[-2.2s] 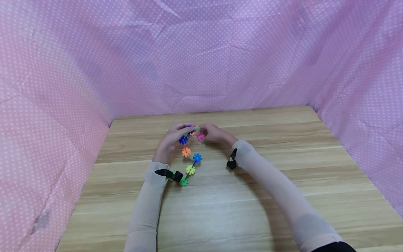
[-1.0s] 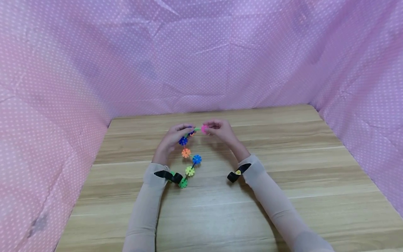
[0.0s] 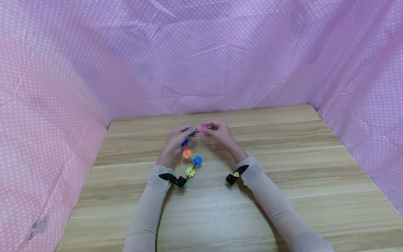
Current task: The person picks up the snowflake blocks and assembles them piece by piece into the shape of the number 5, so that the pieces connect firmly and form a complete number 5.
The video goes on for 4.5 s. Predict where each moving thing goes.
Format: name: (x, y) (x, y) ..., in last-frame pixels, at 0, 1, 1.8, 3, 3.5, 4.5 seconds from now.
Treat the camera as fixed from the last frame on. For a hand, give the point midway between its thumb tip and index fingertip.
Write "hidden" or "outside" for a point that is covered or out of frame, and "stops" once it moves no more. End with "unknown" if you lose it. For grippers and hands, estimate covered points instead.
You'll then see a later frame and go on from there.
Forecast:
multicolored chain of snowflake blocks: (187, 154) (184, 156) (178, 154) (175, 154) (178, 155) (181, 156)
pink snowflake block: (203, 130) (199, 132) (190, 128) (186, 128) (188, 128) (192, 130)
orange snowflake block: (191, 135) (191, 135) (191, 135) (192, 137) (199, 141) (199, 131)
left hand: (194, 129) (195, 132) (185, 128) (180, 127) (183, 127) (188, 129)
right hand: (201, 128) (197, 131) (196, 133) (190, 138) (198, 140) (200, 131)

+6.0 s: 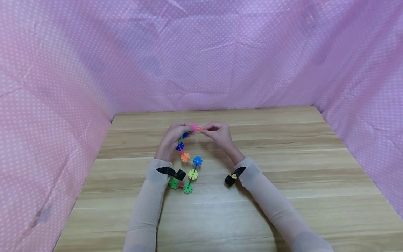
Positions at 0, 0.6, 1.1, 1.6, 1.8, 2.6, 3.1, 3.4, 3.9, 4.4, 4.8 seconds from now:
pink snowflake block: (194, 128) (195, 127) (189, 125) (183, 122) (183, 122) (181, 122) (181, 122) (181, 122) (182, 122) stops
orange snowflake block: (200, 129) (202, 127) (197, 125) (190, 122) (190, 123) (188, 121) (188, 121) (188, 121) (188, 122) stops
brown snowflake block: (186, 133) (186, 133) (186, 133) (186, 133) (186, 133) (186, 133) (187, 134) (188, 135) (194, 134) (201, 136) (205, 128)
left hand: (193, 128) (196, 128) (194, 125) (188, 121) (188, 121) (187, 121) (185, 121) (186, 121) (186, 121) stops
right hand: (199, 130) (200, 128) (196, 127) (186, 136) (186, 137) (183, 135) (184, 136) (184, 137) (191, 136) (200, 136) (204, 127)

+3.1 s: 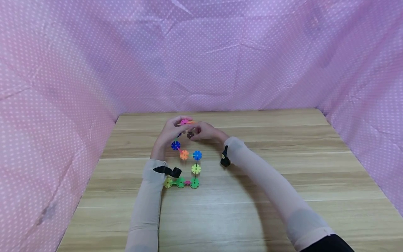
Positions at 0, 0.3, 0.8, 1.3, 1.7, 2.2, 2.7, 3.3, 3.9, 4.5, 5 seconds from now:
orange snowflake block: (191, 122) (192, 122) (192, 122) (193, 122) (194, 124) (197, 124) (199, 126) stops
brown snowflake block: (190, 134) (191, 136) (197, 135) (204, 137) (208, 129) (209, 125) (206, 124) stops
right hand: (187, 136) (188, 138) (195, 137) (203, 137) (207, 127) (209, 124) (206, 124) stops

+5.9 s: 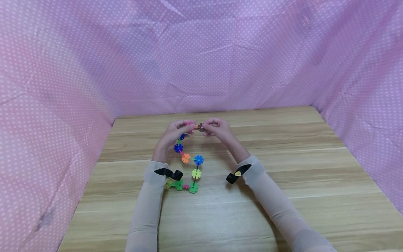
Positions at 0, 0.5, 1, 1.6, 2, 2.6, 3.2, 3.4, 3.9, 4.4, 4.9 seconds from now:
multicolored chain of snowflake blocks: (186, 158) (186, 159) (187, 159) (188, 161) (189, 160) (191, 161) (200, 153) (207, 151) (216, 145) (217, 143) (210, 144)
pink snowflake block: (190, 124) (191, 124) (191, 125) (194, 127) (195, 130) (197, 129) (211, 126) (220, 126) (233, 122) (239, 125) (238, 135)
orange snowflake block: (196, 127) (198, 129) (198, 129) (200, 129) (199, 129) hidden hidden hidden (236, 126) (242, 130) (241, 141)
brown snowflake block: (201, 127) (203, 128) (203, 129) (205, 131) (206, 133) (209, 134) (222, 131) (230, 130) (241, 128) (247, 133) (244, 145)
left hand: (192, 124) (194, 125) (194, 126) (196, 127) (195, 125) (195, 123) (189, 126) (184, 132) (188, 157) (190, 151) (185, 137)
right hand: (202, 125) (202, 126) (203, 127) (202, 127) (198, 127) (197, 131) (211, 127) (219, 125) (232, 122) (237, 126) (237, 138)

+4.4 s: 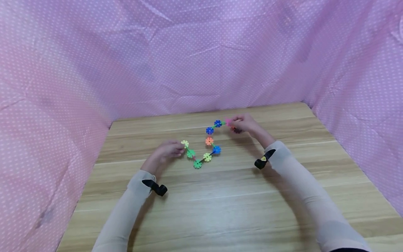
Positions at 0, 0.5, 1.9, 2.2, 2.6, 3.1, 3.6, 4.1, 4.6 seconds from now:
multicolored chain of snowflake blocks: (209, 141) (203, 142) (203, 142) (201, 142) (199, 140) (203, 140) (208, 140) stops
pink snowflake block: (229, 122) (229, 132) (229, 138) (227, 144) (224, 151) (220, 159) (217, 161) stops
orange snowflake block: (232, 127) (232, 138) (230, 144) (227, 150) (221, 157) (215, 161) (212, 162) stops
brown snowflake block: (237, 130) (235, 142) (230, 149) (226, 156) (218, 163) (209, 165) (206, 164) stops
left hand: (183, 148) (178, 136) (179, 144) (178, 138) (177, 128) (187, 123) (195, 121) (198, 122) (197, 125)
right hand: (228, 124) (228, 135) (229, 140) (228, 147) (225, 156) (222, 164) (219, 166) stops

